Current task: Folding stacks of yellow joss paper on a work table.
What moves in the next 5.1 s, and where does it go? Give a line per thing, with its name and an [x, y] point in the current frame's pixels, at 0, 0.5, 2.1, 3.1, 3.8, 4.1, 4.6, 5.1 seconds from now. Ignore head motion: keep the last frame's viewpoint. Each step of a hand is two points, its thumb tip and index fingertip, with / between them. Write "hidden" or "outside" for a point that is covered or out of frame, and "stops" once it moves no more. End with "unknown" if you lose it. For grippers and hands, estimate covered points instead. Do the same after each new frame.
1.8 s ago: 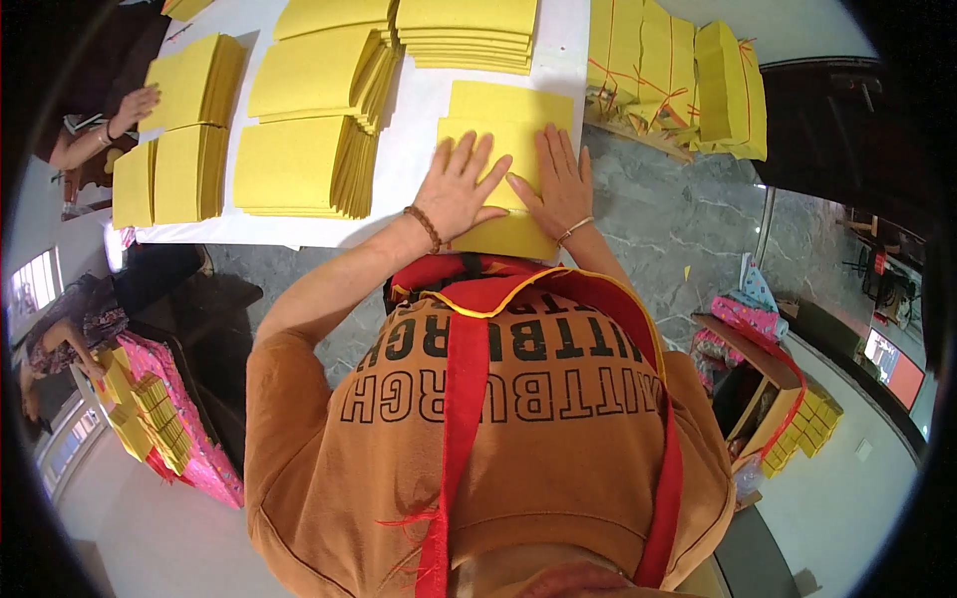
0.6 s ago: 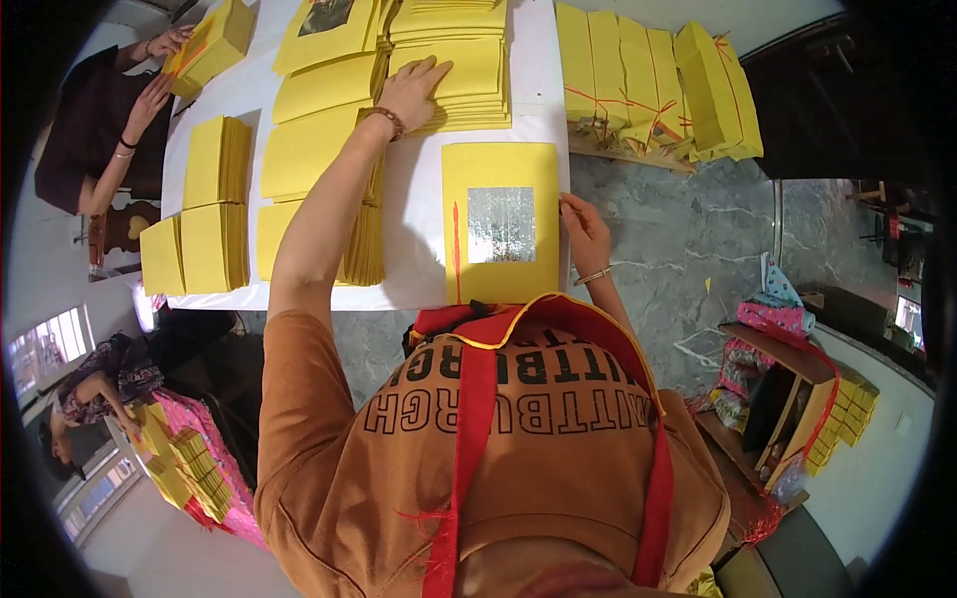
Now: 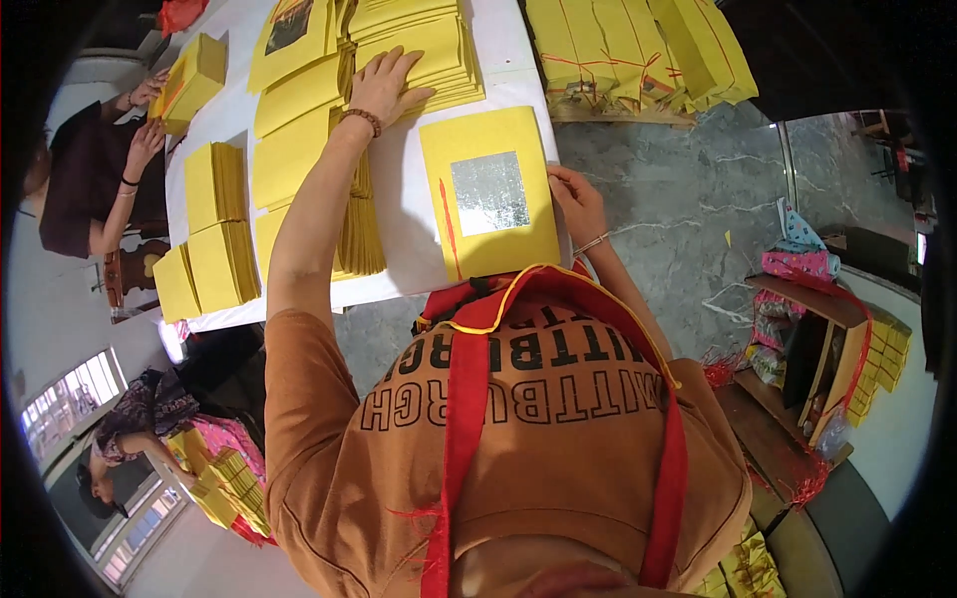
left hand: [430, 92]/[418, 52] [431, 94]/[421, 52] [426, 84]/[413, 52] [429, 85]/[417, 58] [429, 90]/[421, 56] [420, 89]/[417, 47] [464, 256]/[465, 234] [465, 244]/[466, 244]
right hand: [555, 181]/[550, 169] [552, 184]/[547, 171] [504, 152]/[502, 137] [514, 197]/[511, 181] [514, 197]/[513, 180] [516, 198]/[512, 181] [519, 193]/[516, 177] [546, 176]/[532, 182]

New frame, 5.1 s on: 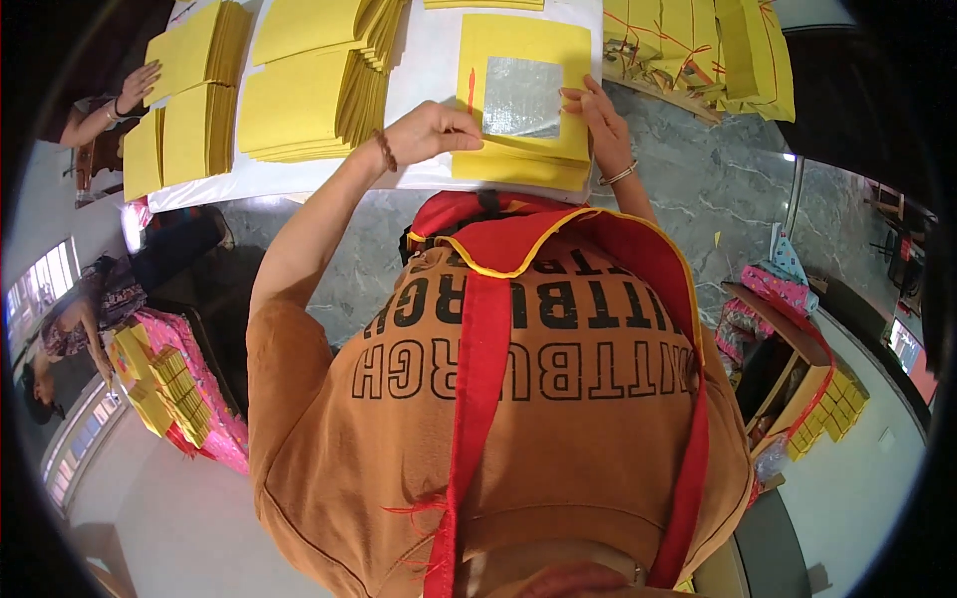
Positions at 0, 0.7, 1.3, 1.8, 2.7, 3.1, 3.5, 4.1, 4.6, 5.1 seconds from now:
left hand: [479, 145]/[478, 146] [480, 131]/[478, 136] [475, 130]/[477, 138] [478, 155]/[476, 148] [471, 129]/[473, 135] [471, 129]/[471, 136] [469, 127]/[475, 134] [476, 162]/[523, 147] [472, 177]/[509, 142] [472, 183]/[509, 146]
right hand: [583, 102]/[565, 105] [594, 109]/[567, 111] [595, 113]/[556, 116] [600, 108]/[558, 119] [592, 108]/[565, 97] [565, 145]/[557, 110] [565, 143]/[555, 105] [570, 128]/[557, 113] stops

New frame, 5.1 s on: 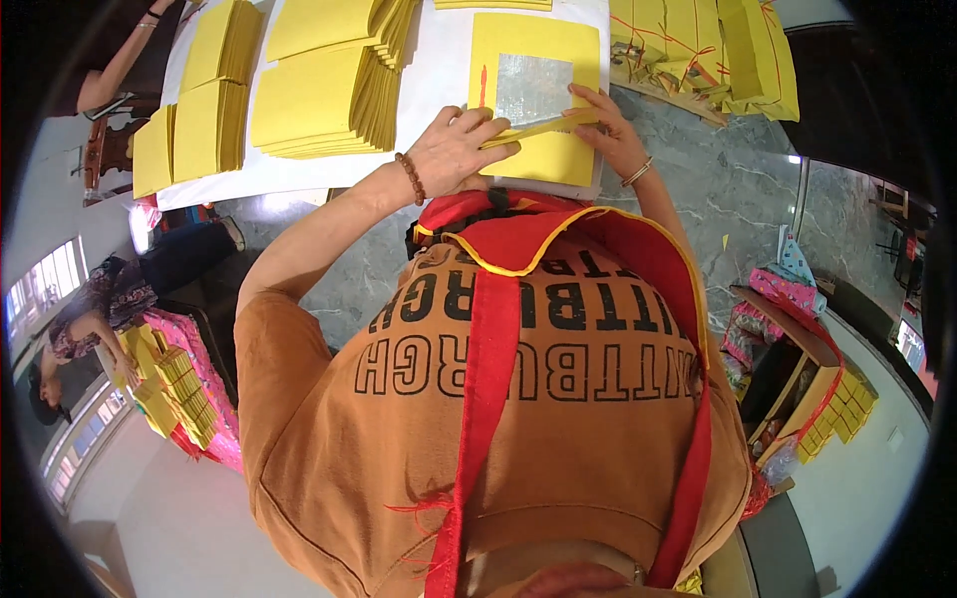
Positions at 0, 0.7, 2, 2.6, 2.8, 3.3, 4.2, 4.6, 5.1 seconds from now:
yellow joss paper sheaf: [532, 91] [535, 90] [526, 127] [528, 118] [531, 102] [531, 91] stops
left hand: [483, 181]/[520, 143] [484, 125]/[489, 99] [466, 155]/[492, 135] [484, 134]/[485, 123] [485, 104]/[480, 111] [487, 86]/[466, 106] [495, 72]/[474, 56] [553, 120]/[556, 82] [529, 104]/[539, 71]
right hand: [577, 130]/[565, 110] [579, 128]/[570, 103] [561, 162]/[560, 144] [559, 161]/[558, 143] [561, 134]/[563, 123] [563, 113]/[573, 91] [562, 110]/[578, 90] [563, 109]/[576, 86] [513, 111]/[532, 70]

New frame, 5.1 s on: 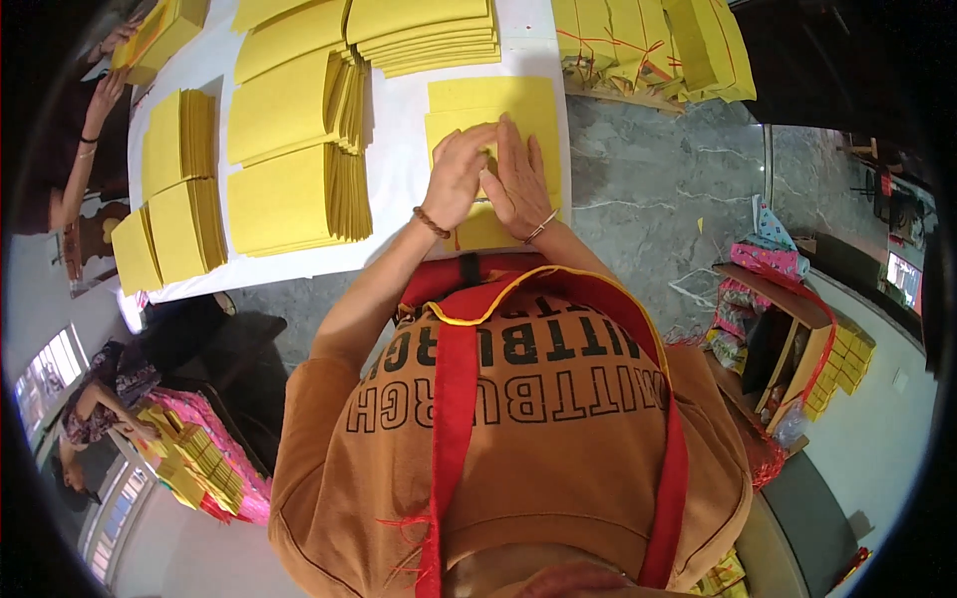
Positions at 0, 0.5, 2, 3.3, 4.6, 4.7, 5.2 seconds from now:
yellow joss paper sheaf: [487, 154] [492, 155] [424, 0] [427, 15] hidden hidden hidden
left hand: [494, 168]/[498, 131] [496, 182]/[488, 130] [412, 17]/outside [436, 50]/[447, 0] [437, 184]/[430, 160] [456, 223]/[456, 198] [473, 250]/[477, 238]
right hand: [480, 178]/[491, 131] [491, 181]/[511, 131] [553, 169]/[554, 136] unknown

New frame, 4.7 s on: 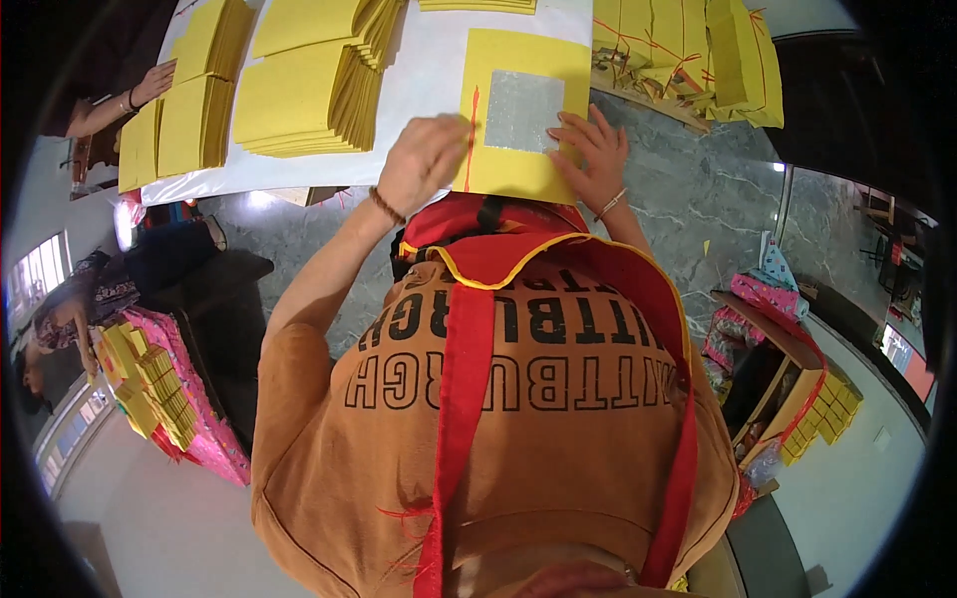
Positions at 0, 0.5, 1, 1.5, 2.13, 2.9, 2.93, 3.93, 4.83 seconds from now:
left hand: [459, 151]/[465, 125] [472, 183]/[479, 171] [475, 150]/[473, 151] [473, 139]/[472, 144] [474, 141]/[483, 145] [464, 190]/[507, 158] [463, 191]/[507, 157] [480, 148]/[476, 121] [461, 157]/[481, 138]
right hand: [554, 156]/[560, 128] [563, 145]/[553, 143] [591, 134]/[554, 137] [550, 172]/[551, 129] [557, 157]/[550, 136] [567, 144]/[555, 127] [567, 144]/[555, 127] [564, 151]/[553, 129] [570, 176]/[558, 155]

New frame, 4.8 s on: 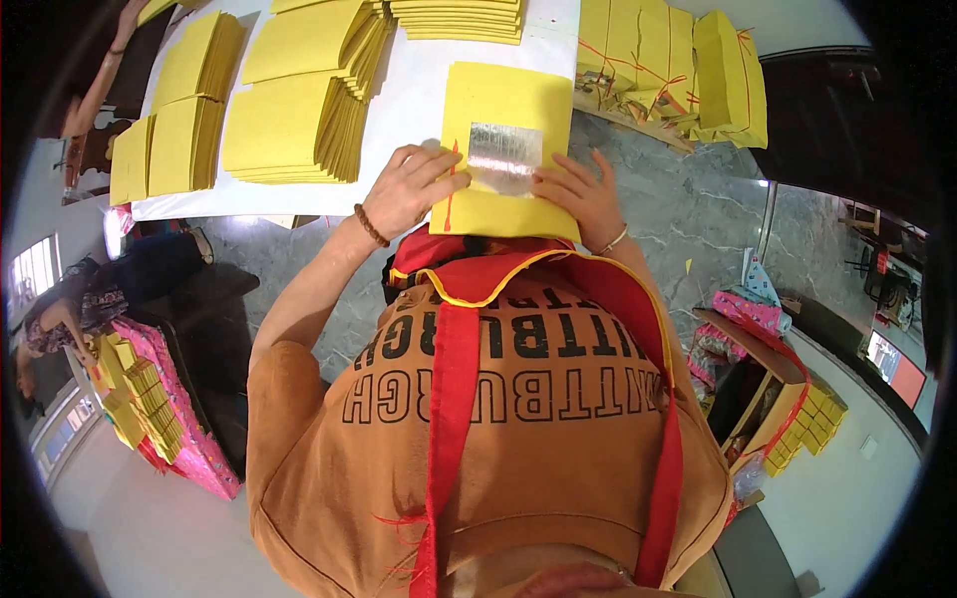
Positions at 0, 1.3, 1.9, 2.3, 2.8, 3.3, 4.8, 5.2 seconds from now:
yellow joss paper sheaf: [504, 157] [502, 136] [502, 137] [505, 134] [505, 139] [507, 136] outside outside
left hand: [443, 191]/[463, 172] [452, 128]/[441, 136] [529, 158]/[536, 118] [511, 148]/[518, 107] [493, 131]/[492, 95] [516, 165]/[516, 125] outside outside
right hand: [549, 209]/[537, 188] [545, 151]/[552, 134] [543, 155]/[549, 138] [491, 156]/[516, 113] [480, 166]/[497, 118] [530, 153]/[552, 120] [579, 166]/[574, 155] [573, 159]/[567, 150]

